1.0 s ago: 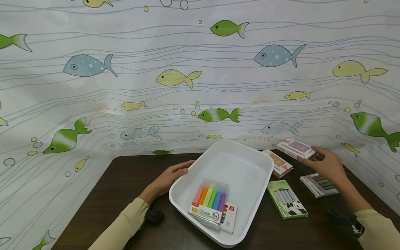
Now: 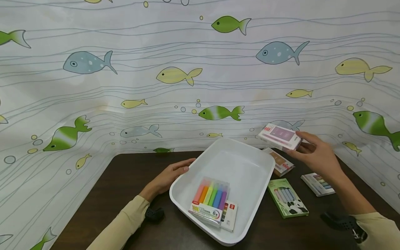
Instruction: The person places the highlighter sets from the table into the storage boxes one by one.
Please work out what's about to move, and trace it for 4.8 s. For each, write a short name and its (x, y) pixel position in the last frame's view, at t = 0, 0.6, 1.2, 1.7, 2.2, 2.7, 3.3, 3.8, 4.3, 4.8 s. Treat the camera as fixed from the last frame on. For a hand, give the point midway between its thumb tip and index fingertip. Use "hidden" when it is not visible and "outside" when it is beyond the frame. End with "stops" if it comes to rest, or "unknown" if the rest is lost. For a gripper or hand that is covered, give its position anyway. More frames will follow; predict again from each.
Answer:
white and purple highlighter box: (279, 138) (257, 149) (237, 163) (235, 168) (237, 169) (236, 173) (241, 180) stops
right hand: (292, 141) (269, 154) (249, 167) (245, 171) (245, 172) (243, 174) (242, 171) (250, 164) (260, 161) (283, 158)

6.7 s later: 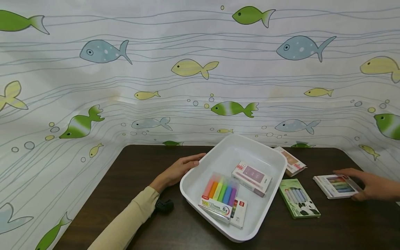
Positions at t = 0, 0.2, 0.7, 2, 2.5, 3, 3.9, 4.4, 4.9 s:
white box of multicolored highlighters: (336, 186) (337, 186) (339, 184) (283, 165) (257, 167) (245, 167) (240, 173) stops
right hand: (343, 185) (344, 186) (347, 185) (285, 166) (260, 167) (248, 165) (250, 156) (266, 157) (285, 157)

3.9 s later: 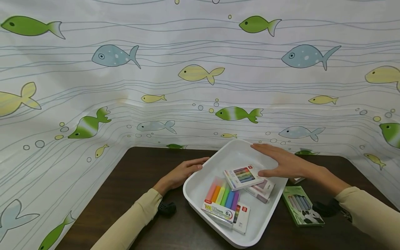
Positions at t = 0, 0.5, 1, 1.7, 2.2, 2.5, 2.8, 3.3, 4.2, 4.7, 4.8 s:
white and peach highlighter box: (297, 179) (297, 179) (297, 179) (297, 179) (294, 167) (294, 167) (294, 165) (293, 163) (305, 150) (290, 147) (285, 147)
right hand: (254, 161) (269, 162) (289, 163) (300, 170) (295, 173) (296, 173) (297, 172) (299, 169) (316, 158) (303, 154) (297, 154)

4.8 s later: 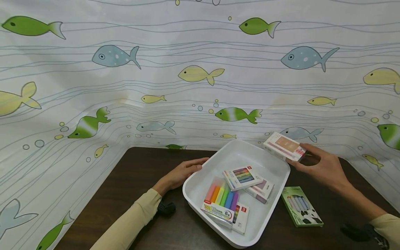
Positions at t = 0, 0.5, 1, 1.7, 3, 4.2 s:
white and peach highlighter box: (284, 147) (258, 151) (243, 155) (237, 162) stops
right hand: (296, 154) (268, 156) (251, 159) (249, 156) (294, 172) (300, 199)

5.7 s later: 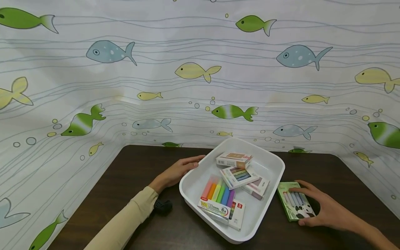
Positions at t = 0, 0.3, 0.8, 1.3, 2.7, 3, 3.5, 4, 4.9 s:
green panda highlighter box: (296, 201) (298, 201) (307, 202) (316, 191) (244, 192) (232, 193) (222, 193) (215, 192) (211, 196)
right hand: (292, 207) (295, 208) (306, 210) (316, 198) (245, 198) (232, 200) (223, 199) (215, 198) (210, 190)

